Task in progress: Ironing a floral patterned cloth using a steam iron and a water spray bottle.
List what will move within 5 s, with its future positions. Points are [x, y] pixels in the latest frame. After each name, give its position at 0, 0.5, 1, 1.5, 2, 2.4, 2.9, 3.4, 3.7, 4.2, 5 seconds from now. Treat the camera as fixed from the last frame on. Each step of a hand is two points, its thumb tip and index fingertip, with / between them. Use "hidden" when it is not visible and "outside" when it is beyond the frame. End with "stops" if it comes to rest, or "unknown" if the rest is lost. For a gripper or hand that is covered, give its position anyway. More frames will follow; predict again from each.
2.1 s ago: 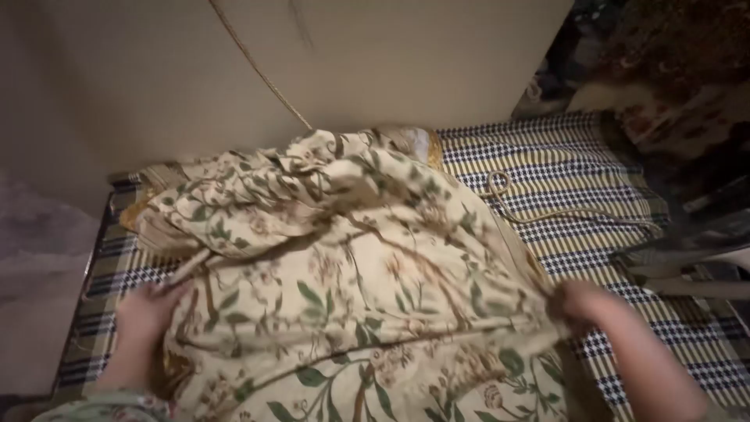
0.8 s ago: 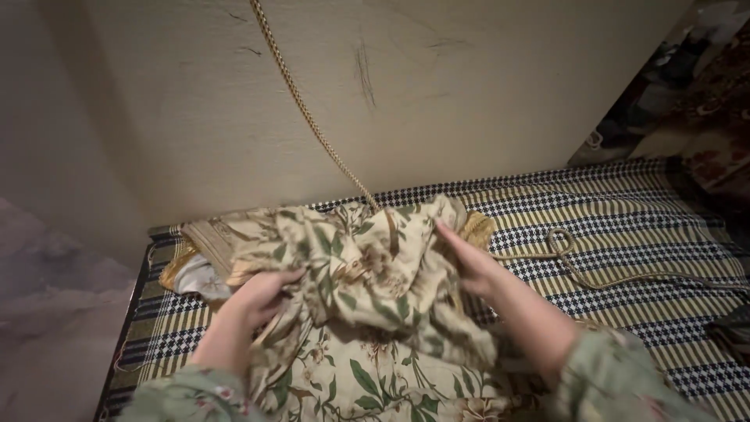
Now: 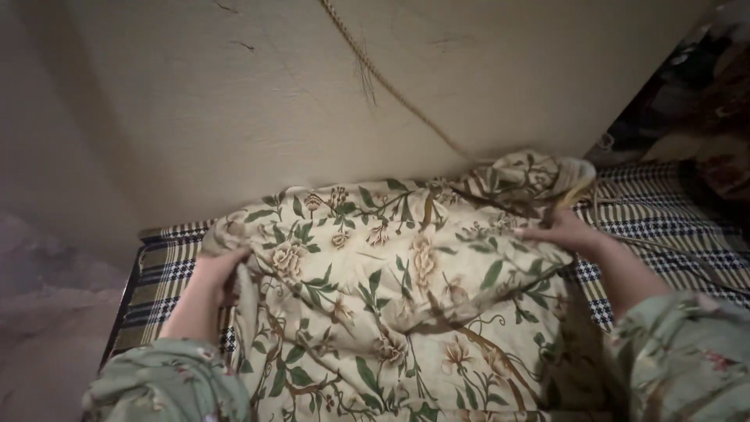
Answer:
floral patterned cloth: [398, 305] [389, 307] [391, 309] [392, 310] [395, 340] [399, 392] outside outside outside outside outside
left hand: [245, 249]/[229, 254] [195, 217]/[185, 210] [202, 228]/[199, 218] [197, 222]/[185, 211] [221, 330]/[168, 293] outside outside outside outside outside outside
right hand: [525, 226]/[543, 212] [562, 201]/[588, 194] [555, 206]/[560, 208] [567, 178]/[566, 186] [569, 257]/[579, 234] [607, 380]/[607, 348] outside outside outside outside outside

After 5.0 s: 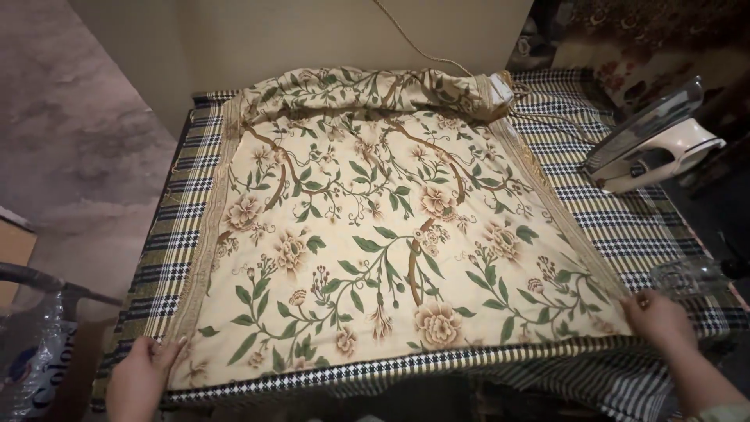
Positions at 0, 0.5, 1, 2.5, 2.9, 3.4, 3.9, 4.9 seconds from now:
floral patterned cloth: [387, 217] [386, 217] [386, 208] [384, 197] [386, 187] [379, 182] [383, 181] [382, 166]
left hand: [179, 343]/[153, 351] [199, 270]/[180, 277] [207, 228]/[198, 236] [219, 151]/[214, 156] [236, 126]/[227, 130] [193, 124]/[193, 126] [217, 119]/[211, 135] [246, 108]/[226, 97]
right hand: [622, 298]/[637, 300] [589, 255]/[605, 253] [564, 215]/[580, 219] [525, 126]/[539, 127] [508, 109]/[514, 107] [532, 95]/[539, 100] [517, 106]/[523, 101] [525, 90]/[533, 78]

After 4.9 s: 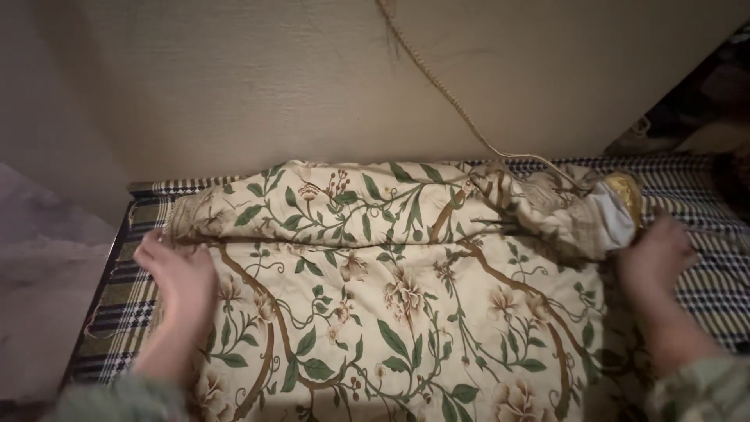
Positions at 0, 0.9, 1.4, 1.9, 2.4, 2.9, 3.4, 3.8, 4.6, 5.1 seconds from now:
floral patterned cloth: [404, 322] [423, 399] stops
left hand: [196, 257]/[163, 239] outside/[372, 400] outside/[184, 401] outside outside outside outside outside outside outside
right hand: [634, 238]/[651, 224] outside/[463, 395] outside outside outside outside outside outside outside outside

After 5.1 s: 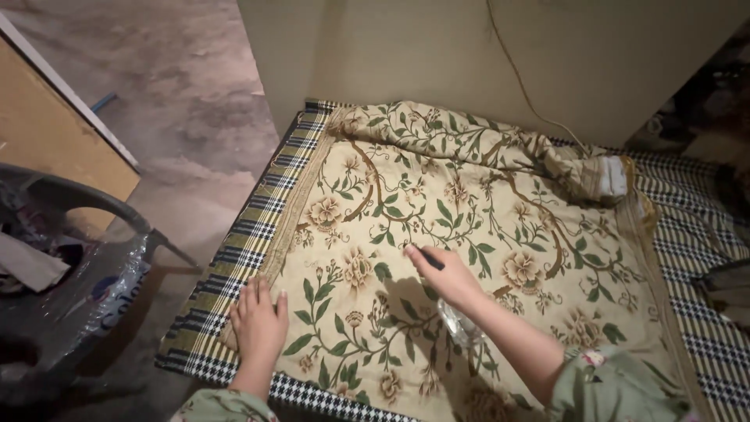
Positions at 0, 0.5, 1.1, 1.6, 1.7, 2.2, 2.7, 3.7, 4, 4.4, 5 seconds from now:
clear spray bottle with black trigger: [452, 311] [436, 268] [489, 281] [572, 316] [596, 329] [707, 407] [612, 401] outside outside outside outside
left hand: [283, 294]/[261, 276] [302, 213]/[287, 208] [308, 185]/[294, 174] [406, 191]/[380, 167] [417, 196]/[391, 173] [448, 238]/[424, 208] [388, 253]/[368, 230] [305, 289]/[295, 266] [381, 290]/[370, 265] [518, 319]/[507, 287] [557, 279]/[547, 254]
right hand: [409, 250]/[414, 265] [406, 195]/[412, 226] [476, 201]/[475, 233] [581, 226]/[564, 250] [611, 237]/[598, 262] [707, 298]/[712, 319] [599, 311]/[590, 340] [405, 368]/[411, 367] [539, 411]/[535, 413] outside outside/[735, 335]

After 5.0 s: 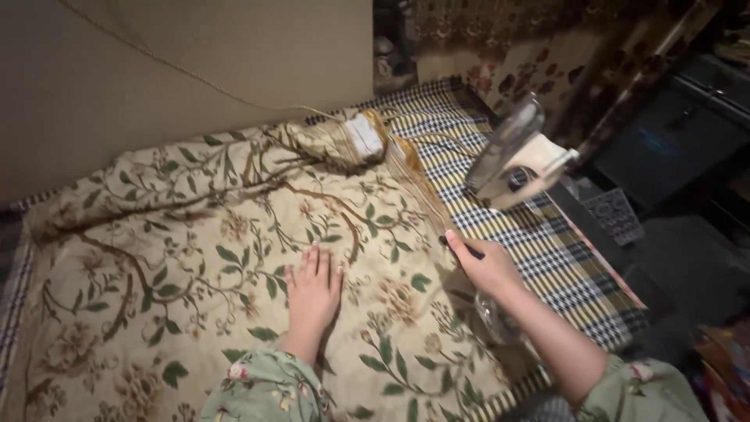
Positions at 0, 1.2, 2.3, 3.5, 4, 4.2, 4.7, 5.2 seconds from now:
clear spray bottle with black trigger: [490, 305] [610, 249] [613, 257] stops
white steam iron with braided cord: [518, 161] [518, 161] [518, 161] [488, 305] [457, 325] [461, 315] [466, 305] [452, 305]
left hand: [337, 270]/[323, 250] [385, 202]/[374, 183] [399, 190]/[387, 172] [434, 199]/[445, 178] [461, 221]/[462, 216] [468, 230]/[463, 221] [430, 213]/[450, 221] [333, 235]/[340, 226]
right hand: [450, 236]/[456, 245] [623, 203]/[618, 197] [563, 182]/[596, 161] [483, 287]/[488, 262] [438, 317]/[433, 300] [429, 306]/[433, 268] [439, 272]/[459, 257] [427, 294]/[448, 274]

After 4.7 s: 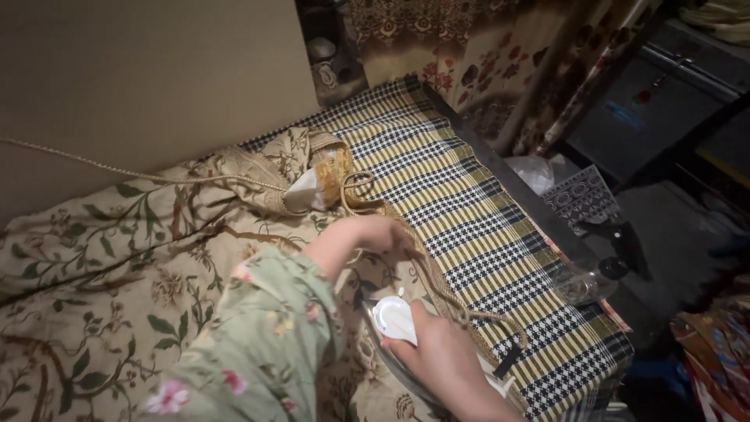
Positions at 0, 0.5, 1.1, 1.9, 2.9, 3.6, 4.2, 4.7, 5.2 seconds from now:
white steam iron with braided cord: [428, 358] [408, 369] [427, 382] [445, 376] [460, 403] outside outside [435, 338] outside
left hand: [385, 249]/[408, 256] [264, 301]/[271, 287] outside outside outside outside outside outside outside
right hand: [386, 340]/[411, 316] [369, 375]/[396, 342] [389, 372]/[403, 332] [407, 369]/[435, 331] [421, 404]/[431, 366] outside outside [397, 315]/[428, 286] outside

